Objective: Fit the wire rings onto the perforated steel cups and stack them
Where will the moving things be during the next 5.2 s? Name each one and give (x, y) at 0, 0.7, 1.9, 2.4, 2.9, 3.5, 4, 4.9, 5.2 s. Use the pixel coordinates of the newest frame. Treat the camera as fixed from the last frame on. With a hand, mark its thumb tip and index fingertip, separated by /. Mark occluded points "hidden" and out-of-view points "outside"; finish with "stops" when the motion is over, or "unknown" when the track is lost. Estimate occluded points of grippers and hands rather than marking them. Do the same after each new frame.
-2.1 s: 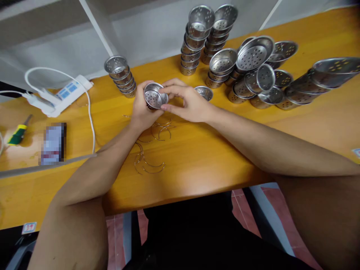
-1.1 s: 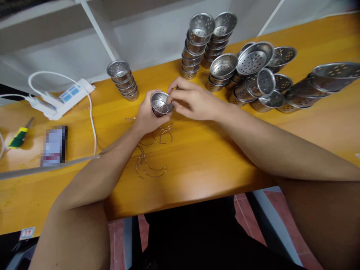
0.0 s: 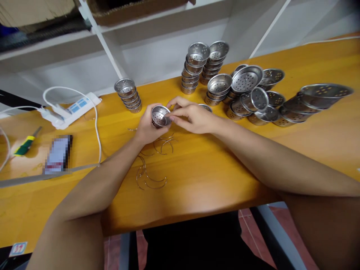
perforated steel cup: (161, 116) (161, 117) (204, 105) (204, 108) stops
perforated steel cup: (125, 87) (125, 87) (125, 87) (125, 87) (122, 90) (117, 93) (118, 93) (157, 111) (159, 112)
thin wire ring: hidden hidden hidden hidden (164, 141) (159, 143) (158, 143) (161, 137) (168, 111)
left hand: (169, 125)/(160, 107) (170, 127)/(162, 106) (165, 120)/(161, 102) (135, 90)/(98, 70) (138, 97)/(121, 90) (129, 96)/(117, 87) (130, 96)/(116, 85) (162, 126)/(154, 101) (164, 127)/(157, 105)
right hand: (170, 120)/(167, 124) (165, 127)/(158, 121) (203, 114)/(202, 106) (198, 115)/(195, 97) (181, 143)/(180, 142) (163, 143)/(163, 143) (170, 141)/(165, 143) (169, 142)/(163, 139) (163, 113)/(166, 111)

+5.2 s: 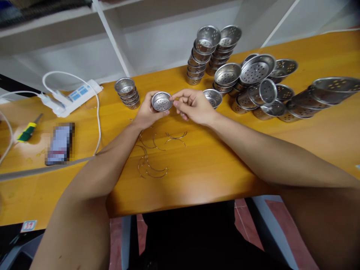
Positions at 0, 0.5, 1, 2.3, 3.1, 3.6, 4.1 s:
perforated steel cup: (162, 102) (163, 104) (166, 108) (163, 109) (164, 108) (164, 106) (163, 103)
thin wire ring: (172, 100) (172, 99) (172, 104) (166, 104) (166, 107) (167, 104) hidden
left hand: (167, 118)/(160, 95) (169, 119)/(162, 97) (172, 123)/(167, 102) (173, 113)/(167, 107) (175, 122)/(169, 107) (174, 121)/(167, 100) (173, 115)/(163, 94)
right hand: (167, 103)/(170, 102) (170, 100)/(174, 102) (173, 103)/(173, 104) (164, 104)/(169, 106) (166, 110)/(172, 106) (164, 112)/(170, 101) (164, 117)/(162, 108)

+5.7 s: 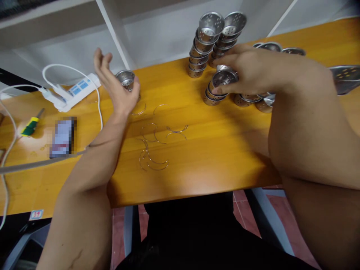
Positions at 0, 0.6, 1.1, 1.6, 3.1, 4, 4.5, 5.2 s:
thin wire ring: (157, 163) (157, 163) (157, 163) (157, 163) (157, 163) (170, 155) (176, 151) (192, 139)
thin wire ring: (157, 170) (157, 170) (157, 170) (157, 170) (157, 170) (166, 165) (171, 162) (185, 147)
left hand: (136, 81)/(112, 57) (137, 77)/(122, 75) (133, 83)/(121, 73) (132, 83)/(122, 73) (129, 78)/(118, 75) (130, 78)/(119, 76) (134, 75)/(120, 77) (135, 79)/(122, 77)
right hand: (213, 91)/(208, 70) (183, 132)/(184, 130) (171, 132)/(170, 135) (171, 134)/(167, 135) (178, 134)/(172, 137) (161, 180)/(137, 161) (165, 152)/(157, 146) (175, 139)/(162, 124)

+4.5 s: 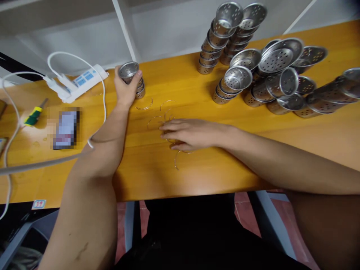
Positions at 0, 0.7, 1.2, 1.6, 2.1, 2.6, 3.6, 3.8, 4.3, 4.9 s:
perforated steel cup: (128, 71) (130, 73) (129, 72) (130, 73) (130, 73) (130, 73) (167, 86) (168, 89) (172, 93) (178, 98)
thin wire ring: hidden hidden (186, 126) (182, 128) (182, 127) (178, 129) (187, 90) (186, 91) (184, 90) (181, 94)
thin wire ring: (181, 149) (198, 137) (204, 134) stops
thin wire ring: (175, 159) (191, 145) (194, 147) stops
left hand: (142, 67)/(127, 69) (144, 71)/(129, 69) (141, 71)/(128, 69) (144, 73)/(129, 69) (143, 72)/(129, 70) (140, 73)/(129, 68) (178, 98)/(164, 73) (173, 106)/(165, 79) (184, 107)/(173, 85) (190, 116)/(179, 89)
right hand: (170, 148)/(162, 142) (180, 136)/(168, 120) (183, 120)/(180, 123) (186, 124)/(184, 127) (187, 126)/(182, 124) (180, 126)/(178, 129) (181, 83)/(188, 86) (180, 88)/(184, 88) (177, 82)/(183, 88) (177, 85)/(179, 87)

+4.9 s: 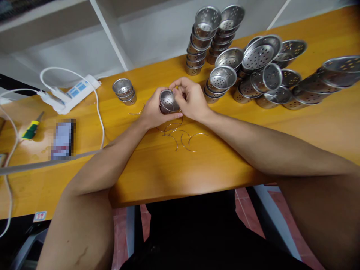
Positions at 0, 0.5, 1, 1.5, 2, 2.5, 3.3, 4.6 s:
perforated steel cup: (169, 101) (166, 100) (164, 99) (164, 99) (160, 94) (164, 97) (185, 83) (201, 78)
thin wire ring: (170, 97) (169, 96) (165, 98) (165, 99) (164, 93) hidden hidden hidden
left hand: (182, 118)/(169, 92) (175, 110)/(169, 95) (175, 113)/(169, 93) (176, 108)/(168, 94) (172, 105)/(161, 86) (171, 112)/(165, 87) (169, 108)/(164, 86) (127, 78)/(101, 55)
right hand: (165, 89)/(168, 91) (162, 87)/(169, 93) (160, 101)/(173, 98) (164, 101)/(173, 99) (167, 102)/(166, 92) (162, 111)/(158, 100) (179, 87)/(179, 87) (173, 103)/(167, 100)

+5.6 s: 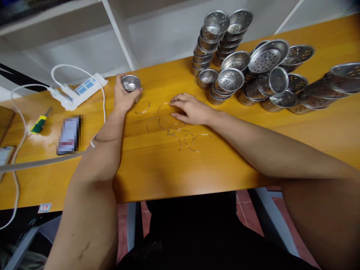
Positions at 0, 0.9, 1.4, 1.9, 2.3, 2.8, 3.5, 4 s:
perforated steel cup: hidden (129, 84) (124, 81) (125, 82) (122, 81) (144, 77) (165, 95) (168, 94)
thin wire ring: (179, 125) (179, 125) (178, 124) (176, 124) (175, 118) (174, 113) (182, 93) (181, 91)
right hand: (171, 115)/(167, 108) (173, 113)/(170, 109) (184, 131)/(183, 127) (182, 125)/(181, 127) (183, 123)/(182, 124) (176, 120)/(171, 118) (174, 92)/(173, 88) (174, 94)/(174, 91)

